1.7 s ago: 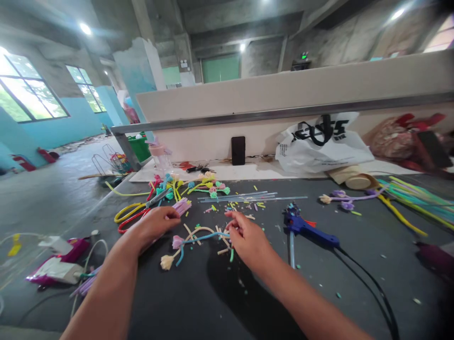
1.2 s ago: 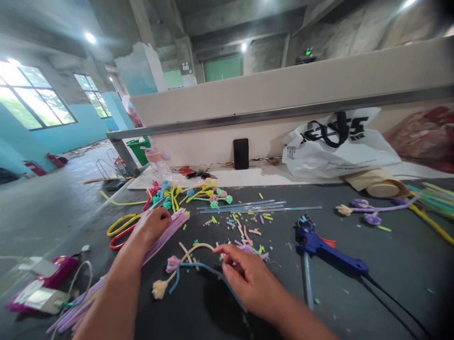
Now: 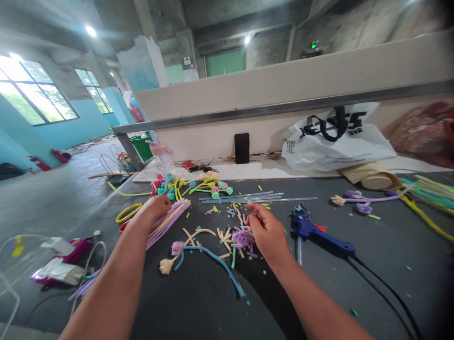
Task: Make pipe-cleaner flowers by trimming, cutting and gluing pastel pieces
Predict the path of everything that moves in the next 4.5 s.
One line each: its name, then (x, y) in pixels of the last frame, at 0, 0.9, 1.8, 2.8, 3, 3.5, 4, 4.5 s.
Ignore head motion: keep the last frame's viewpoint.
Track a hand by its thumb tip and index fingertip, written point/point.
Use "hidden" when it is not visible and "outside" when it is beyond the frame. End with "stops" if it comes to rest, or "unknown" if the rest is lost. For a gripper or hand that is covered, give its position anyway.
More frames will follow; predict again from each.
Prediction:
long lilac pipe cleaner: hidden (258, 210) (160, 224) (263, 147) (245, 157) (242, 208) (251, 204) (191, 201)
pink flower with blue stem: (205, 250) (205, 250) (205, 250) (198, 226) (196, 222) (213, 231) stops
cream pipe-cleaner flower: (167, 266) hidden hidden (188, 218) (155, 245) (158, 242) (162, 240) (162, 240)
left hand: (169, 209)/(170, 212) (242, 204)/(246, 209) (215, 226)/(220, 226) (173, 226)/(179, 226) (174, 199)/(177, 196) (238, 191)/(243, 190) (245, 206)/(241, 214) (242, 200)/(244, 208)
right hand: (251, 217)/(246, 209) (268, 208)/(262, 202) (236, 220)/(239, 229) (264, 205)/(266, 207) (263, 206)/(264, 207) (255, 209)/(255, 217) (275, 206)/(270, 198) (249, 219)/(249, 220)

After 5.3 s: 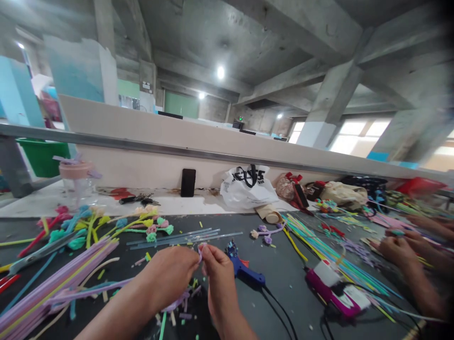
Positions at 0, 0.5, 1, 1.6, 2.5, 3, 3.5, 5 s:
long lilac pipe cleaner: (121, 284) (98, 284) (80, 311) (207, 245) (171, 304) (162, 310) (173, 300) (183, 306)
left hand: (196, 261)/(195, 274) (187, 251)/(185, 265) (189, 250)/(188, 260) (203, 254)/(201, 266) (208, 247)/(202, 258) (211, 253)/(201, 262) (209, 254)/(208, 252) (196, 257)/(194, 261)
right hand: (203, 247)/(200, 250) (191, 257)/(189, 265) (199, 256)/(196, 263) (207, 248)/(205, 247) (208, 249)/(209, 250) (210, 253)/(210, 248) (210, 252)/(207, 253) (196, 267)/(192, 271)

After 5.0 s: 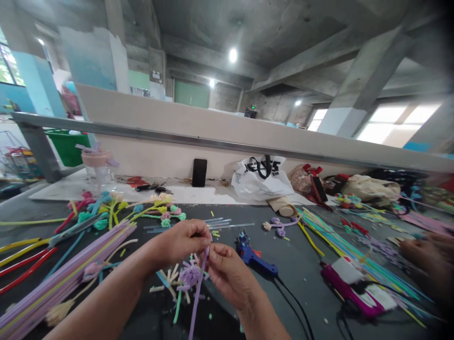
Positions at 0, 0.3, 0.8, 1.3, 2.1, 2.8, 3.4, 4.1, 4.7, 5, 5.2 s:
long lilac pipe cleaner: (198, 289) (204, 289) (213, 245) (145, 237) (191, 256) (210, 235) (212, 237) (223, 254) (237, 260) (244, 267) (250, 277)
left hand: (209, 245)/(208, 248) (210, 240)/(210, 242) (212, 247)/(209, 253) (197, 252)/(198, 259) (212, 244)/(220, 244) (199, 219)/(208, 217) (194, 233)/(208, 232) (212, 249)/(230, 242) (242, 294)/(256, 295) (267, 329)/(265, 323) outside
right hand: (210, 255)/(206, 258) (209, 249)/(207, 251) (221, 236)/(220, 244) (200, 265)/(197, 268) (229, 232)/(230, 238) (226, 236)/(223, 239) (223, 242)/(220, 243) (217, 243)/(215, 248) (227, 239)/(225, 245) (231, 238)/(228, 240) (231, 235)/(229, 237)

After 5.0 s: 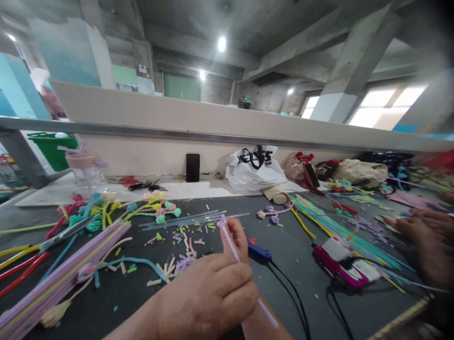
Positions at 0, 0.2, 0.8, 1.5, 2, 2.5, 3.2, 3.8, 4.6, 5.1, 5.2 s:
long lilac pipe cleaner: (236, 253) (241, 262) (217, 253) (217, 225) (216, 226) (211, 226) (212, 226) (210, 226) (211, 225) (215, 226) (215, 226)
left hand: (255, 307)/(254, 302) (269, 327)/(262, 323) (220, 233)/(215, 239) (213, 229)/(211, 229) (217, 231)/(222, 225) (210, 229)/(214, 231) (213, 230)/(215, 229) (210, 228)/(212, 230) (208, 229)/(207, 238) (211, 233)/(207, 248) (211, 231)/(209, 245)
right hand: (223, 227)/(221, 229) (224, 225)/(222, 227) (221, 229)/(218, 231) (217, 227)/(213, 228) (216, 229)/(209, 227) (211, 231)/(208, 240) (213, 231)/(215, 244) (208, 234)/(205, 244) (213, 230)/(208, 241) (218, 231)/(214, 242) (219, 230)/(214, 240)

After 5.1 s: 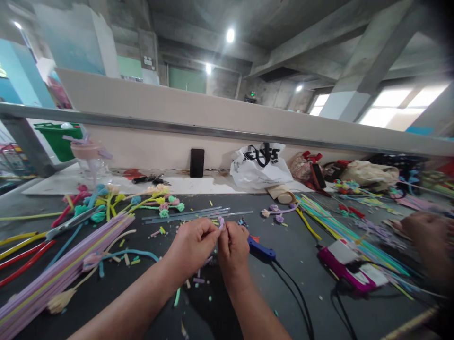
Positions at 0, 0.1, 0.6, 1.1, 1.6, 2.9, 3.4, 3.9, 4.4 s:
long lilac pipe cleaner: (221, 223) (220, 223) (203, 261) (225, 267) (226, 280) (227, 280) (194, 269) (154, 274) (165, 268)
left hand: (216, 231)/(212, 245) (217, 228)/(214, 243) (216, 222)/(215, 226) (208, 222)/(210, 222) (203, 234)/(211, 227) (198, 219)/(203, 221) (205, 226)/(204, 230) (204, 235)/(198, 238) (204, 233)/(198, 240)
right hand: (223, 229)/(219, 239) (224, 227)/(218, 237) (216, 230)/(210, 241) (215, 225)/(209, 236) (203, 233)/(206, 241) (208, 232)/(209, 240) (206, 232)/(206, 235) (206, 232)/(205, 232) (210, 233)/(213, 238)

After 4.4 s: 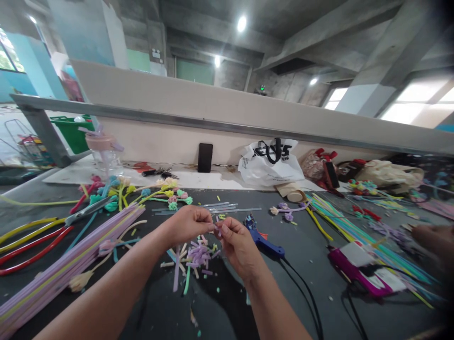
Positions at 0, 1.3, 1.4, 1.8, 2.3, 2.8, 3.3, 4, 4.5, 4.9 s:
long lilac pipe cleaner: (177, 259) (183, 258) (179, 255) (178, 256) (182, 251) (202, 263) (213, 274) (218, 281) (217, 282) (223, 273)
left hand: (215, 227)/(208, 233) (211, 225)/(206, 231) (211, 226)/(205, 232) (209, 225)/(204, 231) (210, 214)/(206, 222) (218, 224)/(216, 234) (228, 231)/(222, 242) (233, 230)/(228, 241) (233, 227)/(232, 241) (233, 229)/(227, 242)
right hand: (221, 227)/(224, 233) (219, 226)/(222, 240) (217, 226)/(221, 240) (216, 226)/(215, 237) (224, 220)/(218, 228) (228, 219)/(224, 221) (231, 219)/(230, 224) (233, 224)/(234, 225) (234, 221)/(235, 228) (233, 220)/(235, 229)

